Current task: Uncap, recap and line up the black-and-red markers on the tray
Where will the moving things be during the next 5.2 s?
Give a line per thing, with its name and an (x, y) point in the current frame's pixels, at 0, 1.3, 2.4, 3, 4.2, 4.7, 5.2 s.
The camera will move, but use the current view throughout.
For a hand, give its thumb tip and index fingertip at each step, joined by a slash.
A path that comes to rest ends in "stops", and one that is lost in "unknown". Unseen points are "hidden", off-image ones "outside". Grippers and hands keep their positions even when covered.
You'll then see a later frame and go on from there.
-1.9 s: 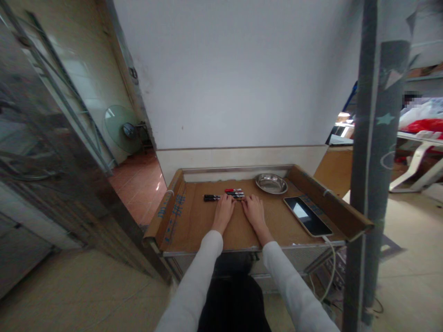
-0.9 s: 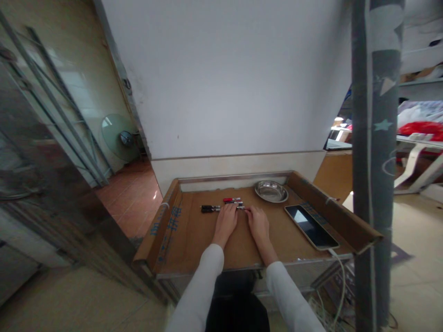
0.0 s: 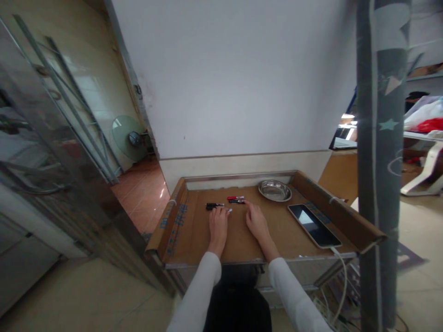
black marker: (224, 212) (214, 208) stops
black marker: (237, 202) (237, 201) (242, 210) (229, 209) (215, 210) stops
left hand: (228, 213)/(228, 211) (236, 207)/(237, 208) (244, 213)/(244, 211) (230, 214)/(233, 209) (234, 204)/(237, 200) (237, 203)/(238, 203) (237, 205)/(239, 205)
right hand: (249, 212)/(243, 201) (246, 208)/(245, 208) (256, 213)/(253, 212) (245, 217)/(242, 203) (248, 206)/(245, 203) stops

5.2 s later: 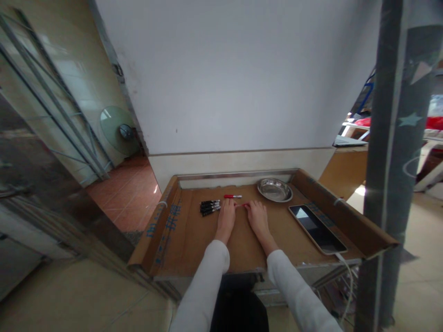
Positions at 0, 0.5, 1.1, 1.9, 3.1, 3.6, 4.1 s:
red marker: (233, 196) (232, 196) (236, 215) (214, 214) (211, 214) (210, 215) (232, 214)
left hand: (235, 205)/(237, 206) (235, 204)/(239, 200) (240, 217)/(241, 216) (217, 215)/(221, 211) (214, 218)/(215, 211) (212, 219)/(212, 215) (234, 218)/(238, 215)
right hand: (247, 206)/(246, 206) (249, 209)/(246, 211) (254, 216)/(250, 215) (240, 221)/(241, 203) (245, 218)/(242, 210) (245, 218)/(242, 211) (237, 207)/(230, 210)

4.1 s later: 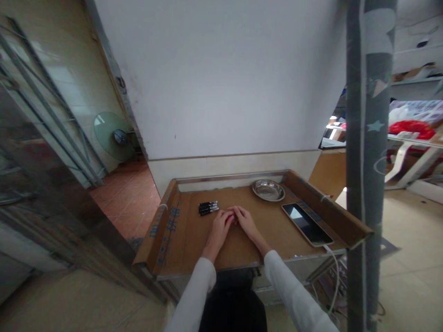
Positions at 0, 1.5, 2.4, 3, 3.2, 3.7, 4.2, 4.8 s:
red marker: (230, 214) (233, 203) (235, 208) (234, 205) stops
black marker: (210, 212) (210, 212) (210, 212) (210, 212) (210, 212) (211, 211) (213, 214) (227, 210)
left hand: (232, 217)/(236, 214) (229, 205)/(232, 202) (231, 210)/(234, 210) (229, 208)/(229, 206) (226, 208)/(227, 207) (208, 216)/(208, 211) (209, 218)/(210, 214) (225, 213)/(227, 210)
right hand: (234, 207)/(228, 210) (245, 205)/(244, 203) (241, 210)/(241, 210) (244, 206)/(244, 206) (245, 205)/(244, 206) (233, 212)/(234, 211) (243, 207)/(242, 206) (243, 207)/(240, 206)

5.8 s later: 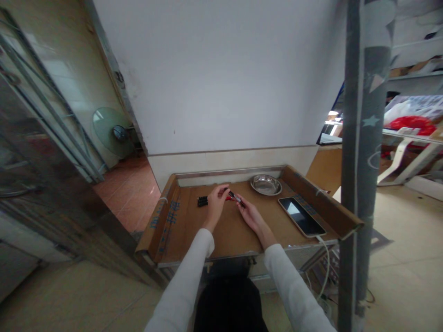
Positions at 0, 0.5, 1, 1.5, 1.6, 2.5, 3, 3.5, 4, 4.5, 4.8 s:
black marker: (206, 204) (206, 204) (206, 204) (206, 204) (206, 204) (205, 205) (224, 215) (237, 208) (230, 203) (233, 211) (233, 205)
black marker: (235, 197) (234, 209) (231, 202) stops
left hand: (228, 190)/(228, 187) (228, 211)/(229, 209) (223, 206)/(229, 204) (230, 207)/(231, 207) (229, 206)/(231, 206) (205, 209)/(205, 206) (221, 218)/(223, 215) (237, 205)/(240, 198) (221, 198)/(218, 199) (229, 213)/(231, 211) (229, 208)/(232, 205)
right hand: (241, 199)/(237, 195) (244, 199)/(243, 195) (234, 210)/(233, 202) (237, 207)/(234, 206) (238, 206)/(235, 206) (232, 206)/(229, 207) (233, 205)/(228, 206) (240, 206)/(236, 204) (239, 206)/(236, 203) stops

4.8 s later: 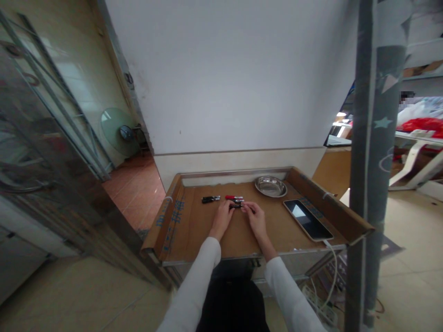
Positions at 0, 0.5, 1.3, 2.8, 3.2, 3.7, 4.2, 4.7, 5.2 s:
black marker: (211, 200) (211, 200) (211, 200) (212, 199) (209, 203) (230, 214) (235, 204) (233, 217) (234, 207)
left hand: (233, 209)/(236, 206) (224, 210)/(227, 210) (231, 207)/(231, 203) (214, 203)/(214, 199) (209, 205)/(209, 202) (228, 217)/(230, 214) (225, 199)/(225, 196) (224, 219)/(226, 217) (226, 208)/(230, 203)
right hand: (245, 205)/(244, 203) (242, 206)/(241, 206) (243, 206)/(242, 206) (244, 206)/(243, 209) (235, 206)/(234, 206) (238, 207)/(233, 208) (244, 207)/(240, 206) (247, 206)/(249, 203) (237, 215)/(231, 206)

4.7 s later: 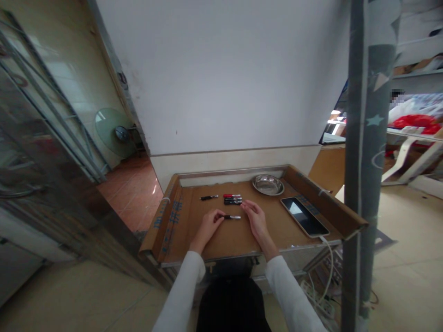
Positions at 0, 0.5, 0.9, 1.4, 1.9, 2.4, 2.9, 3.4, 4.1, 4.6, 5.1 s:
black marker: (210, 197) (210, 197) (210, 197) (210, 197) (210, 197) (235, 211) (242, 205) (237, 215) (235, 210) stops
black marker: (232, 217) (232, 206) stops
left hand: (223, 219)/(225, 217) (225, 208)/(228, 202) (227, 211)/(232, 207) (229, 208)/(232, 208) (208, 201)/(208, 194) (228, 212)/(232, 210) (244, 206)/(246, 199) (231, 213)/(232, 212) (228, 216)/(234, 211) (229, 210)/(232, 207) (204, 208)/(207, 203)
right hand: (245, 205)/(247, 202) (236, 214)/(229, 205) (240, 211)/(239, 211) (242, 206)/(241, 206) (246, 207)/(242, 207) (244, 200)/(237, 203) (246, 203)/(243, 202) (250, 207)/(248, 203) (238, 219)/(233, 213) (246, 208)/(241, 205) (255, 207)/(251, 205)

